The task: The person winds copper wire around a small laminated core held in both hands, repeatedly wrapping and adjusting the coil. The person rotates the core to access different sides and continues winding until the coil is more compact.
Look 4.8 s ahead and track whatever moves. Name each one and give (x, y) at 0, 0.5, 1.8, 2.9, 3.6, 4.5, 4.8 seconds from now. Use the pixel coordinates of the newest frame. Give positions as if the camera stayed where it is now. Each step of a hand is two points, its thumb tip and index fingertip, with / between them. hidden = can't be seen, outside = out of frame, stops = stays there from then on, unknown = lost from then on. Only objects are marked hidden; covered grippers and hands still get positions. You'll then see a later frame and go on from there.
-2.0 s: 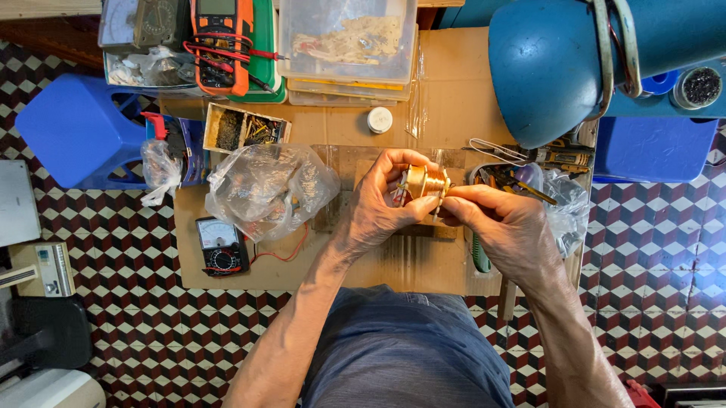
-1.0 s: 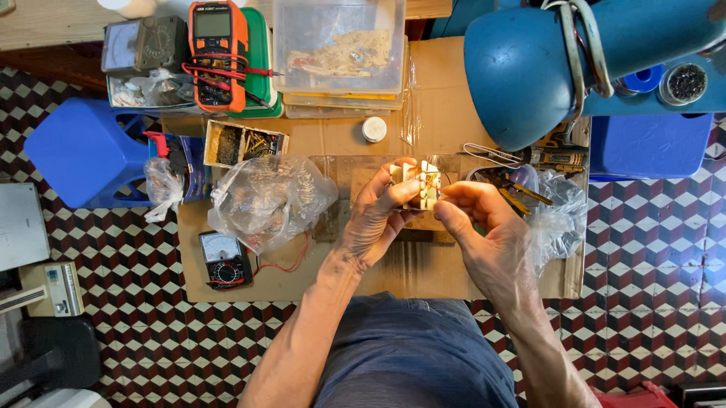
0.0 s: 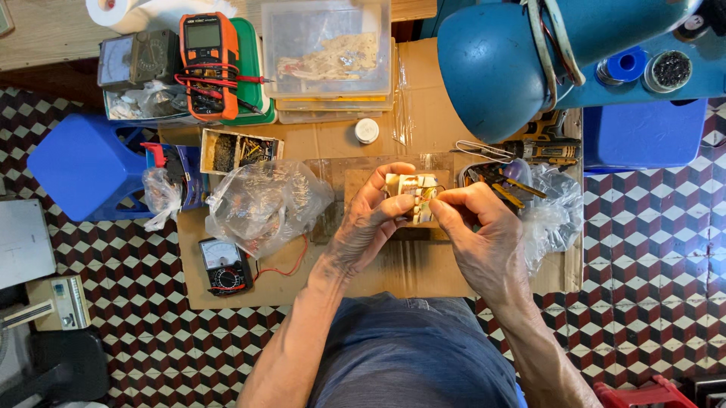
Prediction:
small transformer bobbin with copper coil: (413, 196) (416, 195) (422, 201) (416, 183) (410, 174) (418, 177) (417, 177)
left hand: (406, 199)/(410, 170) (410, 193)/(417, 171) (403, 196)/(418, 176) (414, 177)/(409, 161) (423, 179)/(409, 153) (426, 174)/(419, 157) (426, 174)/(417, 157)
right hand: (437, 205)/(438, 205) (443, 200)/(445, 199) (449, 197)/(443, 198) (448, 183)/(448, 162) (427, 175)/(430, 151) (442, 174)/(438, 159) (441, 177)/(437, 164)

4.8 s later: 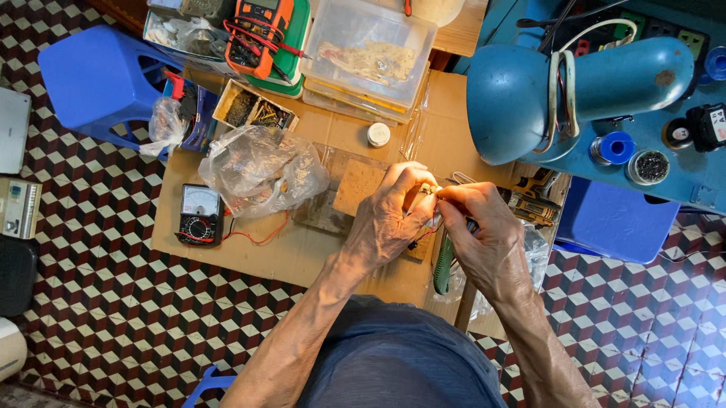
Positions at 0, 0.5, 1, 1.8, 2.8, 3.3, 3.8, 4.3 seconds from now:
small transformer bobbin with copper coil: (423, 199) (423, 199) (420, 199) (411, 197) (395, 199) (394, 199) (382, 215) (384, 205)
left hand: (432, 200)/(429, 182) (429, 200)/(425, 183) (422, 200)/(417, 182) (416, 201)/(414, 183) (404, 207)/(398, 193) (404, 208)/(397, 194) (387, 219)/(376, 190) (394, 215)/(372, 184)
right hand: (444, 207)/(444, 195) (450, 207)/(450, 197) (436, 214)/(430, 215) (430, 212)/(430, 189) (412, 217)/(409, 214) (410, 215)/(406, 211) (395, 221)/(393, 215) (396, 220)/(407, 192)

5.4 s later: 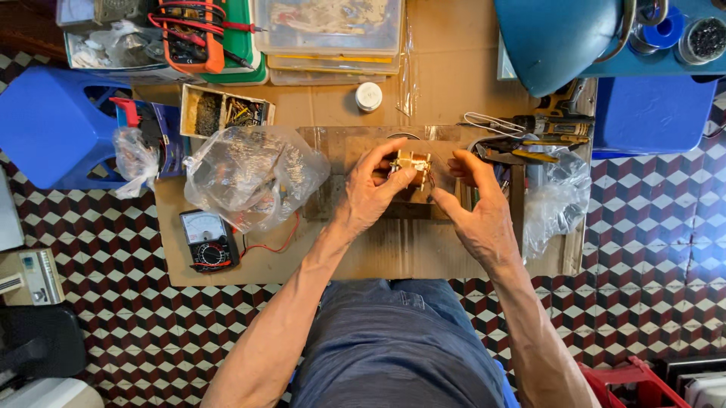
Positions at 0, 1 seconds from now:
left hand: (409, 173)/(403, 143) (413, 189)/(417, 162)
right hand: (437, 194)/(457, 154) (428, 187)/(433, 176)

